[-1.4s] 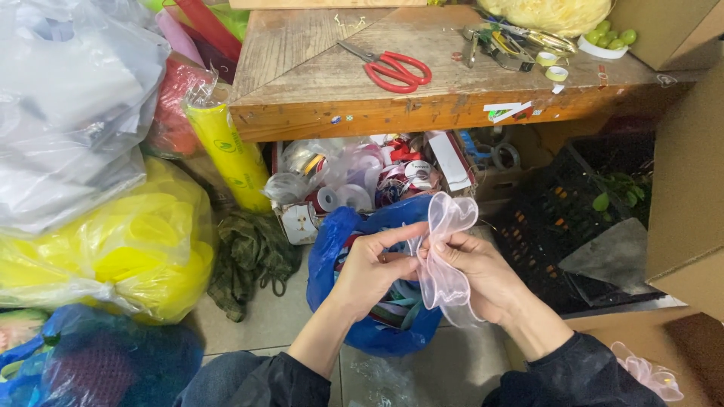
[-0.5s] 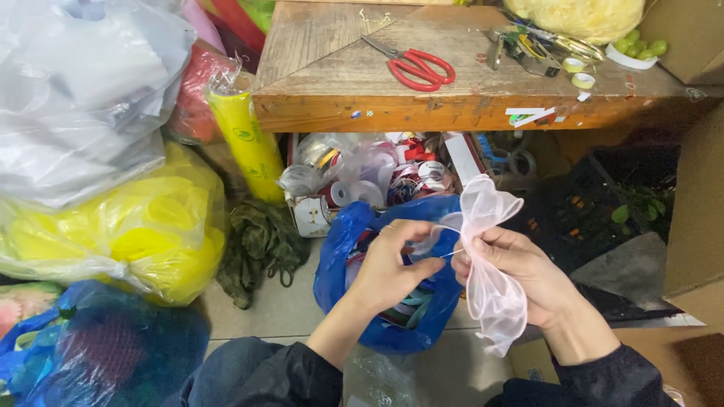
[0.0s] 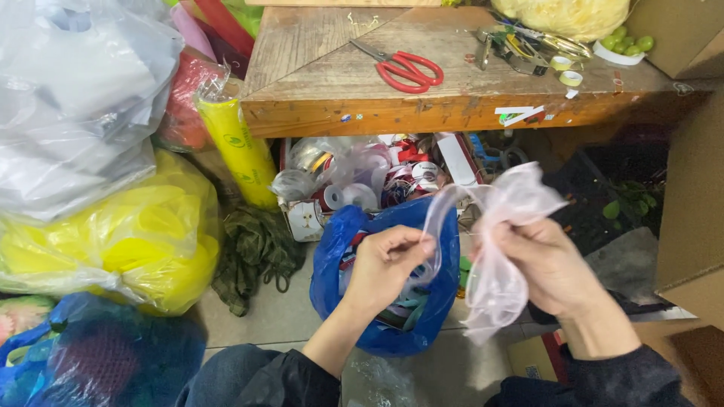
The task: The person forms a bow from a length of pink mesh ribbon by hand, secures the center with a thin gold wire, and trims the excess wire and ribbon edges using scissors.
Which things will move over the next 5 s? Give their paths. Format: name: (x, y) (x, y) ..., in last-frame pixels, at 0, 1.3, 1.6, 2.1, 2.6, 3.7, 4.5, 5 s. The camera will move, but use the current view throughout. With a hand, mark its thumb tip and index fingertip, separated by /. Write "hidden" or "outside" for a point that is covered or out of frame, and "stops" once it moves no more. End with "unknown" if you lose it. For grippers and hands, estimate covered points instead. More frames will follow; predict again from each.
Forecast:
pink mesh ribbon bow: (498, 235) (453, 245) (444, 247) (436, 248) (455, 245) (469, 252) (454, 255) (455, 254)
left hand: (434, 247)/(436, 245) (424, 247)/(429, 222) (423, 247)/(415, 216) (427, 253)/(388, 200) (438, 262)/(401, 204) (416, 239)/(421, 229) (422, 257)/(431, 225) (429, 258)/(430, 220)
right hand: (496, 234)/(480, 231) (452, 232)/(445, 240) (442, 237)/(435, 245) (435, 242)/(424, 247) (452, 233)/(440, 237) (460, 243)/(449, 241) (453, 240)/(445, 237) (447, 241)/(439, 246)

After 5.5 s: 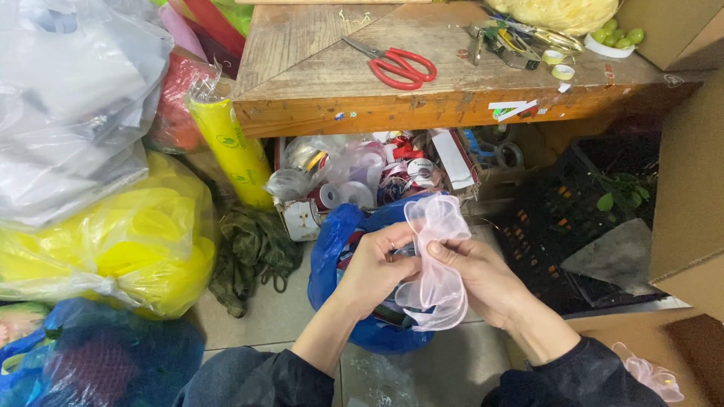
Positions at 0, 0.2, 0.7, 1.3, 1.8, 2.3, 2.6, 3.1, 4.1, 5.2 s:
pink mesh ribbon bow: (433, 256) (431, 256) (430, 248) (411, 242) (392, 228) (378, 237) (363, 220) (345, 209) (321, 222) (338, 211)
red-handled scissors: (391, 64) (391, 64) (391, 64) (391, 64) (391, 64) (391, 64) (391, 64) (391, 64) (398, 64) (451, 294)
thin gold wire: hidden hidden hidden hidden hidden hidden (474, 220) (447, 173) (398, 248) (402, 225)
left hand: (430, 261)/(431, 222) (435, 255)/(434, 222) (418, 243)/(410, 226) (421, 234)/(411, 226) (405, 224)/(402, 223) (391, 233)/(394, 232) (376, 221)/(379, 222) (362, 196)/(364, 190) (338, 211)/(347, 204) (350, 197)/(353, 187)
right hand: (426, 243)/(418, 249) (419, 244)/(410, 250) (425, 230)/(422, 232) (410, 235)/(410, 232) (434, 212)/(433, 200) (500, 225)/(503, 213) (480, 227)/(480, 229) (479, 191)/(465, 191) (414, 71)/(421, 63) (449, 291)/(429, 312)

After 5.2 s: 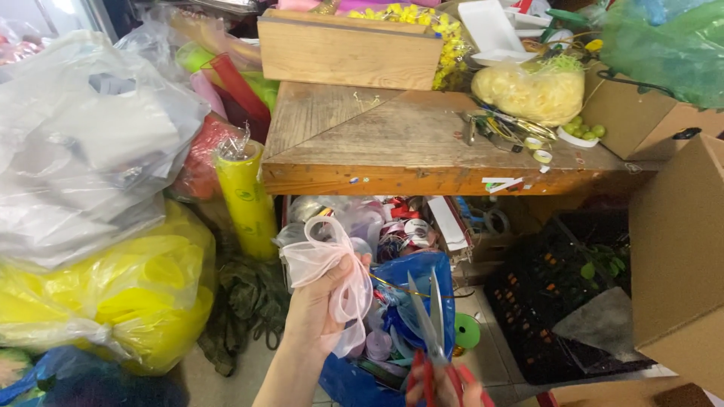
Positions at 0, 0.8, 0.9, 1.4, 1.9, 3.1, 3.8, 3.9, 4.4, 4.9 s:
pink mesh ribbon bow: (337, 271) (332, 275) (332, 275) (388, 317) (406, 334) (409, 330) (420, 339) (413, 336) (411, 337) (407, 344)
red-handled scissors: (437, 356) (414, 145) stops
thin gold wire: (394, 287) (387, 279) (387, 285) (431, 317) (442, 334) (443, 322) (452, 341) (449, 339) (425, 340) hidden
left hand: (349, 260)/(351, 250) (345, 258)/(350, 255) (348, 262)/(352, 259) (407, 313)/(409, 304) (423, 336)/(412, 324) (415, 325)/(369, 283) (442, 340)/(428, 326) (433, 334)/(418, 323) (428, 333)/(412, 324) (414, 336)/(404, 323)
right hand: (435, 353)/(416, 374) (376, 187)/(368, 174) (365, 233)/(350, 213) (441, 324)/(439, 327) (450, 334)/(464, 356) (464, 330)/(467, 341) (462, 348)/(468, 359) (463, 348)/(467, 360) (439, 344)/(432, 336) (421, 350)/(411, 358)

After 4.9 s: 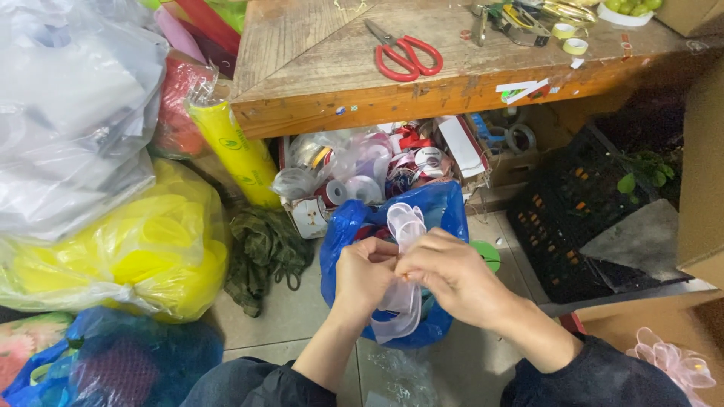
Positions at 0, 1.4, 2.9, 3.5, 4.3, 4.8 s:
pink mesh ribbon bow: (402, 266) (396, 265) (407, 277) (408, 276) (416, 258) (417, 267)
thin gold wire: hidden (432, 249) (452, 244) (453, 234) (439, 233) (431, 243)
left hand: (408, 258)/(399, 247) (411, 241)/(408, 232) (429, 265)/(423, 244) (431, 268)/(427, 244) (432, 264)/(427, 257) (428, 265)/(422, 243)
right hand: (403, 270)/(392, 278) (430, 258)/(433, 222) (443, 253)/(434, 257) (447, 238)/(439, 243) (440, 226)/(435, 230) (435, 232)/(428, 231)

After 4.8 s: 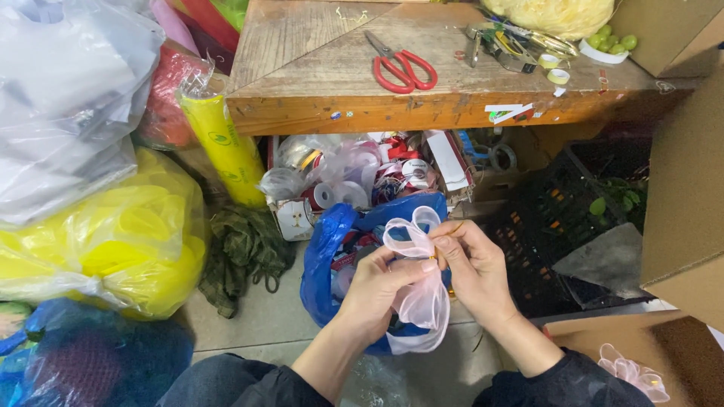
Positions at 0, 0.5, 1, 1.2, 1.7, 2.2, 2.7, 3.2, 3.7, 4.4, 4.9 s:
pink mesh ribbon bow: (421, 271) (440, 256) (408, 258) (410, 261) (401, 256) (424, 253) (405, 259) (413, 261) (408, 258) (385, 234) (397, 214)
thin gold wire: (436, 249) (428, 249) (421, 249) (421, 250) (426, 244) (451, 248) (421, 251) (424, 257) (414, 249) (403, 213) (387, 219)
left hand: (433, 269)/(426, 248) (416, 255)/(421, 259) (420, 252)/(413, 240) (422, 257)/(416, 246) (410, 250)/(407, 243) (420, 260)/(423, 253) (414, 256)/(410, 245) (419, 258)/(417, 248) (412, 254)/(413, 246) (386, 222)/(372, 217) (391, 230)/(381, 224)
right hand: (440, 238)/(432, 237) (438, 235)/(436, 238) (419, 269)/(422, 242) (426, 254)/(423, 250) (418, 288)/(420, 239) (436, 256)/(443, 265) (430, 266)/(427, 245) (427, 250)/(423, 266) (418, 256)/(422, 249) (488, 80)/(486, 87) (406, 229)/(409, 182)

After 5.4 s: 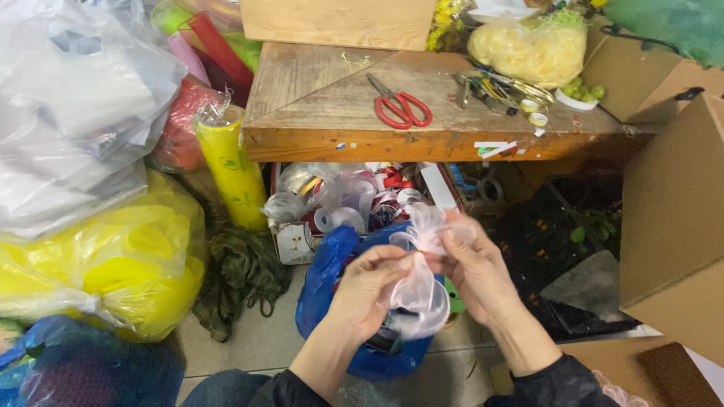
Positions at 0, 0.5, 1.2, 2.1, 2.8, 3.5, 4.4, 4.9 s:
pink mesh ribbon bow: (423, 262) (426, 261) (438, 277) (435, 265) (432, 269) (428, 278) (452, 275) (456, 261)
thin gold wire: (421, 252) (428, 253) hidden (437, 258) hidden hidden (449, 272) (456, 257)
left hand: (410, 265)/(402, 252) (418, 270)/(411, 258) (423, 264)/(420, 254) (393, 249)/(402, 257) (438, 287)/(436, 265) (432, 283)/(431, 272) (420, 286)/(424, 286) (424, 289)/(427, 283)
right hand: (444, 235)/(441, 219) (457, 250)/(442, 241) (430, 263)/(429, 267) (444, 254)/(444, 243) (435, 261)/(434, 250) (431, 265)/(427, 259) (457, 250)/(451, 256) (469, 237)/(464, 244)

